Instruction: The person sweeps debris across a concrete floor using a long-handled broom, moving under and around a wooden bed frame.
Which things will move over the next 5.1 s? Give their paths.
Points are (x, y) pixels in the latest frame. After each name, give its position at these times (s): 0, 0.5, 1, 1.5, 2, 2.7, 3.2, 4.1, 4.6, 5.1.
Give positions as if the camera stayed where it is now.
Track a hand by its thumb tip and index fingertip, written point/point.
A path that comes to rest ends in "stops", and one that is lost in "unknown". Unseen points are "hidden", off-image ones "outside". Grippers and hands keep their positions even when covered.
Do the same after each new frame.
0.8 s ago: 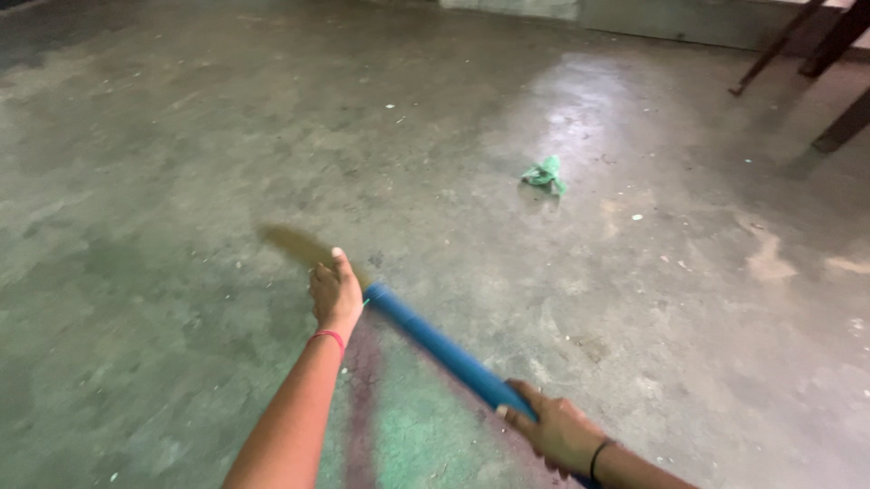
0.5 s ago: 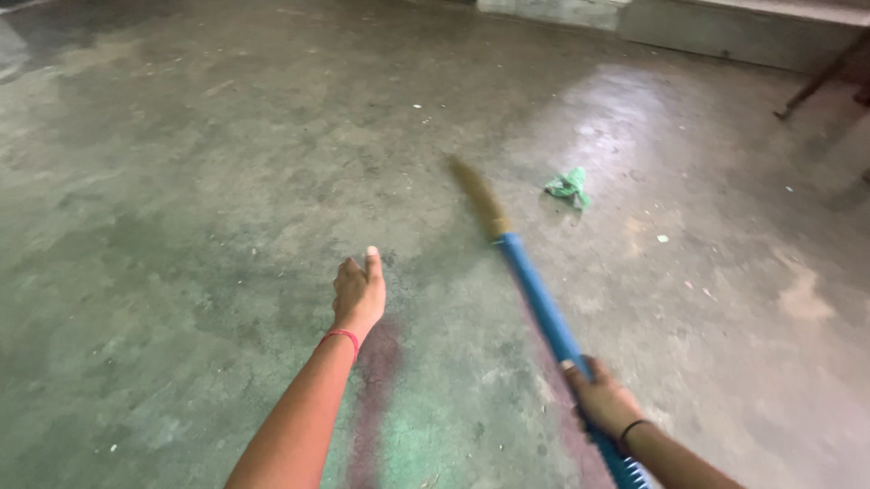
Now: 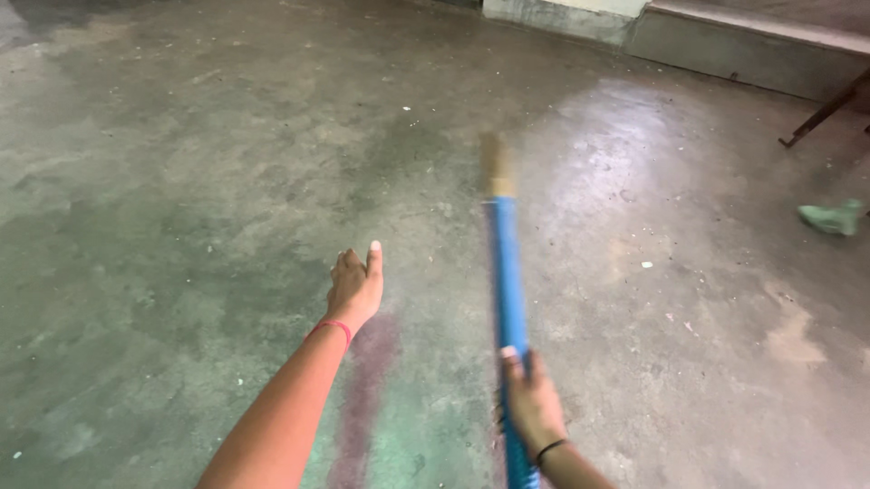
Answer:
grass broom with blue handle: (507, 265) (371, 290) (704, 237) (670, 344) (647, 246) (688, 179) (607, 209) (592, 203) (680, 219) outside
crumpled green plastic bag: (832, 217) (867, 218) outside stops
left hand: (375, 247)/(347, 250) (354, 227)/(315, 226) (471, 222)/(427, 195) (530, 193)/(506, 147) (514, 228)/(494, 194) (494, 234)/(474, 203) (446, 221)/(430, 192) (466, 210)/(432, 197) (540, 214)/(502, 199) (690, 231)/(648, 222)
right hand: (510, 354)/(516, 362) (414, 329)/(419, 314) (710, 274)/(702, 297) (776, 398)/(789, 397) (758, 360)/(779, 364) (754, 263)/(772, 291) (662, 272)/(681, 299) (654, 273)/(653, 251) (777, 329)/(782, 312) outside

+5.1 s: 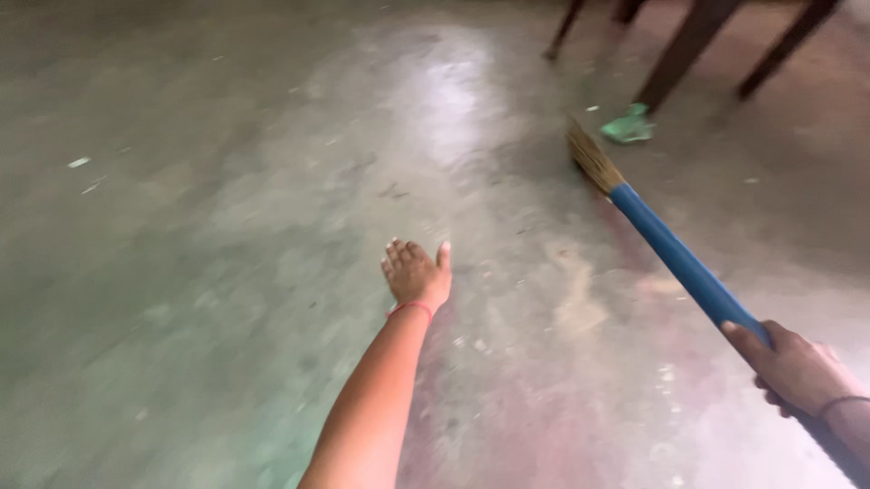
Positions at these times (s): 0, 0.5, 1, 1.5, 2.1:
grass broom with blue handle: (662, 242) (552, 444) (707, 268) (679, 400) (672, 446)
left hand: (443, 246)/(404, 241) (487, 193)/(446, 188) (528, 231)/(489, 212) (527, 223)/(489, 207) (512, 258)/(499, 218)
right hand: (729, 336)/(755, 358) outside (794, 380)/(827, 417) outside outside

